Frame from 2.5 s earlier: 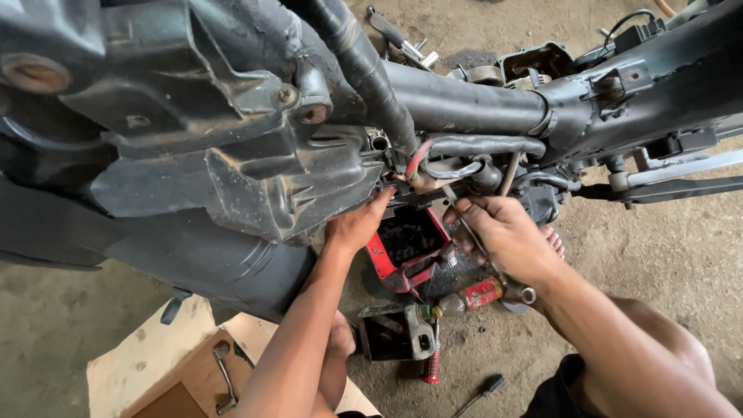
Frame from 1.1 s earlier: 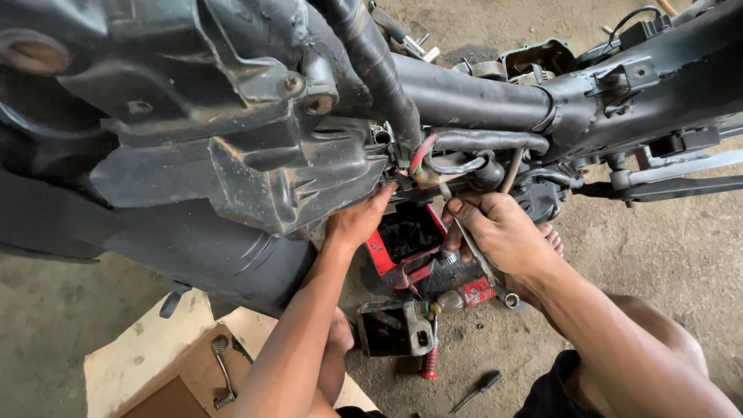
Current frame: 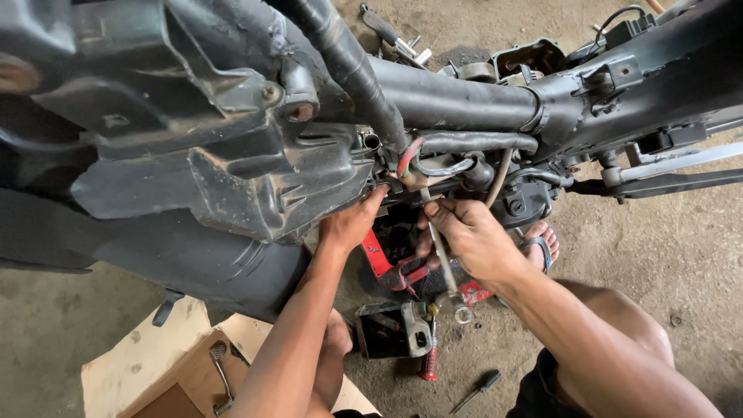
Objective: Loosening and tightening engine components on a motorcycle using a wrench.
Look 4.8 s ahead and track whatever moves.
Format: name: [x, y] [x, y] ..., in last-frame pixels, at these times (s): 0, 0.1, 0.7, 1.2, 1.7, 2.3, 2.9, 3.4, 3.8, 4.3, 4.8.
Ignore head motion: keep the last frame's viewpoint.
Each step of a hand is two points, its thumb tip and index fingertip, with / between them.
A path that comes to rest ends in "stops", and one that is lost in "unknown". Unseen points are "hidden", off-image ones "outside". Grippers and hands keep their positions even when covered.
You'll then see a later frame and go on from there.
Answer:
silver ring wrench: [441, 253] [433, 255] [393, 254] [403, 258] [466, 245] [449, 251] [393, 252] [386, 252] [427, 256] [469, 244] [481, 235]
right hand: [429, 206]/[423, 227] [425, 204]/[416, 227] [404, 201]/[392, 225] [412, 214]/[396, 235] [447, 202]/[442, 225] [434, 204]/[427, 228] [405, 202]/[395, 225] [398, 211]/[388, 226] [427, 243]/[419, 257] [450, 206]/[443, 230] [453, 198]/[453, 227]

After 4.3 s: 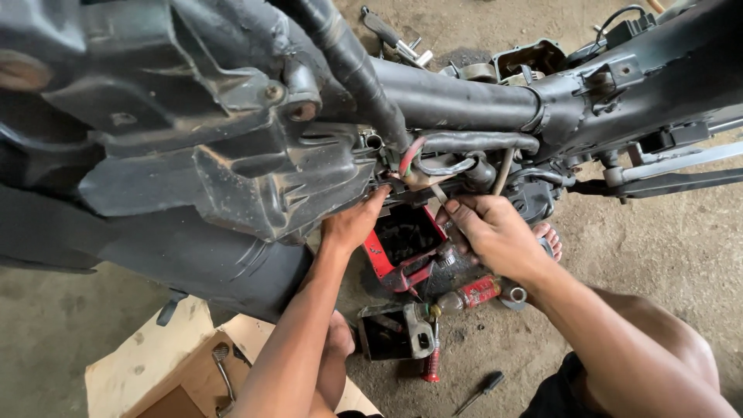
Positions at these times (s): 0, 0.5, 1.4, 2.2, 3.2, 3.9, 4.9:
silver ring wrench: [471, 242] [483, 233] [404, 253] [406, 253] [468, 241] [484, 234] [468, 241]
right hand: [452, 204]/[445, 228] [455, 196]/[454, 224] [411, 209]/[400, 223] [411, 215]/[404, 219] [450, 206]/[436, 216] [462, 198]/[450, 217] [452, 198]/[438, 215]

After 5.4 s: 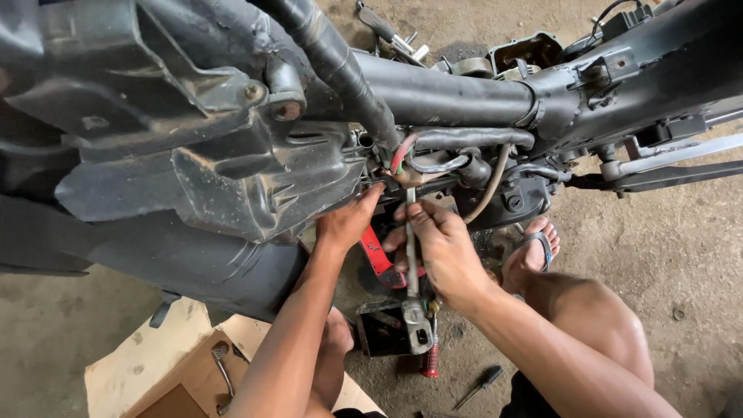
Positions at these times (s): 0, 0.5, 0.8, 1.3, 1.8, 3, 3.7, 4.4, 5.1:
silver ring wrench: [411, 251] [405, 253] [435, 252] [474, 234] [473, 235] [451, 246] [395, 253] [470, 238] [443, 249]
left hand: [381, 185]/[371, 185] [367, 192]/[377, 181] [380, 181]/[368, 183] [380, 183]/[371, 176] [381, 181]/[368, 179] [381, 182]/[369, 178] [379, 188]/[375, 190] [381, 182]/[370, 179] [381, 181]/[372, 180]
right hand: [417, 205]/[397, 215] [412, 208]/[396, 217] [431, 212]/[417, 221] [452, 196]/[442, 214] [451, 194]/[441, 214] [438, 200]/[428, 221] [408, 208]/[389, 222] [449, 198]/[443, 220] [430, 204]/[422, 225]

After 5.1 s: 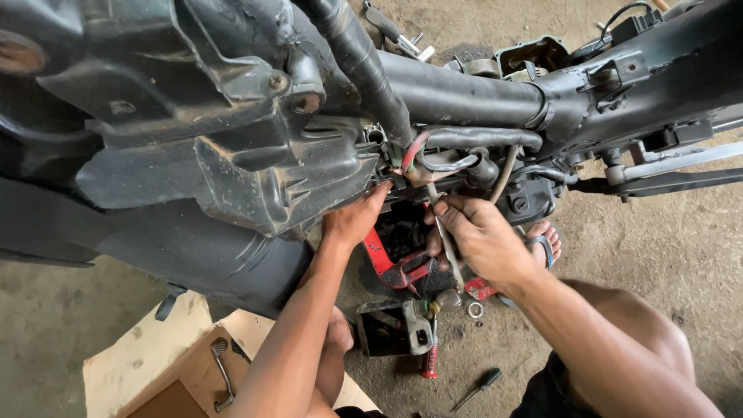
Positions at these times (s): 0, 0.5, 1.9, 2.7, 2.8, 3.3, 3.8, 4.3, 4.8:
silver ring wrench: [449, 250] [395, 253] [487, 230] [412, 254] [396, 251] [442, 252] [469, 242] [476, 240] [481, 234]
right hand: [438, 204]/[429, 226] [406, 205]/[396, 221] [461, 193]/[456, 218] [419, 207]/[400, 221] [410, 204]/[392, 219] [436, 207]/[423, 226] [454, 202]/[443, 224] [456, 196]/[448, 222] [459, 194]/[453, 218]

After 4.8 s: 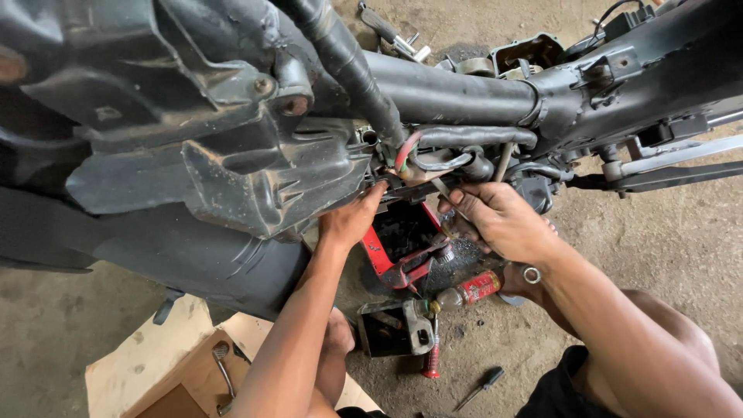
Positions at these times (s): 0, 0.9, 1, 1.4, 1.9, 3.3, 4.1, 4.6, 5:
silver ring wrench: [477, 230] [470, 238] [476, 236] [488, 228] [490, 226] [469, 237] [443, 248] [389, 248] [398, 248]
left hand: [384, 180]/[372, 173] [384, 182]/[376, 177] [384, 182]/[374, 172] [386, 182]/[378, 178] [387, 181]/[373, 176] [384, 179]/[371, 176] [382, 182]/[371, 181] [382, 182]/[371, 192] [382, 181]/[371, 178]
right hand: [455, 191]/[449, 215] [449, 204]/[442, 223] [455, 201]/[447, 219] [463, 198]/[454, 215] [463, 194]/[455, 213] [460, 210]/[449, 226] [438, 218]/[422, 232] [403, 218]/[384, 229] [399, 237]/[386, 236]

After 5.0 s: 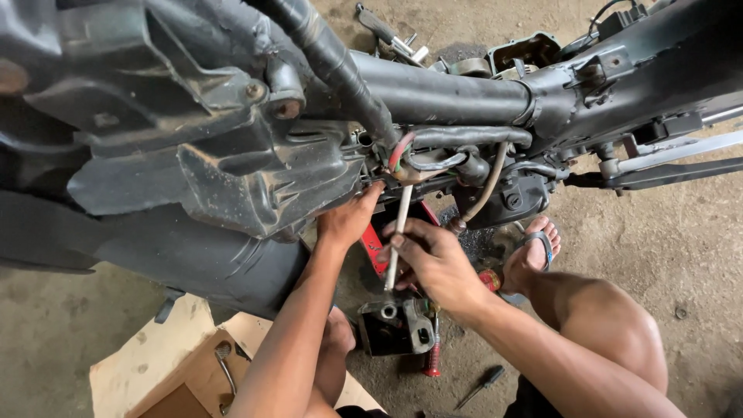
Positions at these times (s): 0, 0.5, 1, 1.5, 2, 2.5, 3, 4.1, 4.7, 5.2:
silver ring wrench: [396, 247] [458, 242] [477, 229] [488, 221] [486, 223] [475, 228] [412, 250] [475, 236] [486, 226] [486, 221]
right hand: [397, 237]/[385, 236] [452, 219]/[442, 237] [464, 209]/[456, 231] [473, 203]/[471, 228] [472, 207]/[469, 230] [464, 210]/[456, 231] [412, 227]/[398, 240] [464, 209]/[457, 233] [475, 203]/[465, 229] [477, 202]/[469, 226]

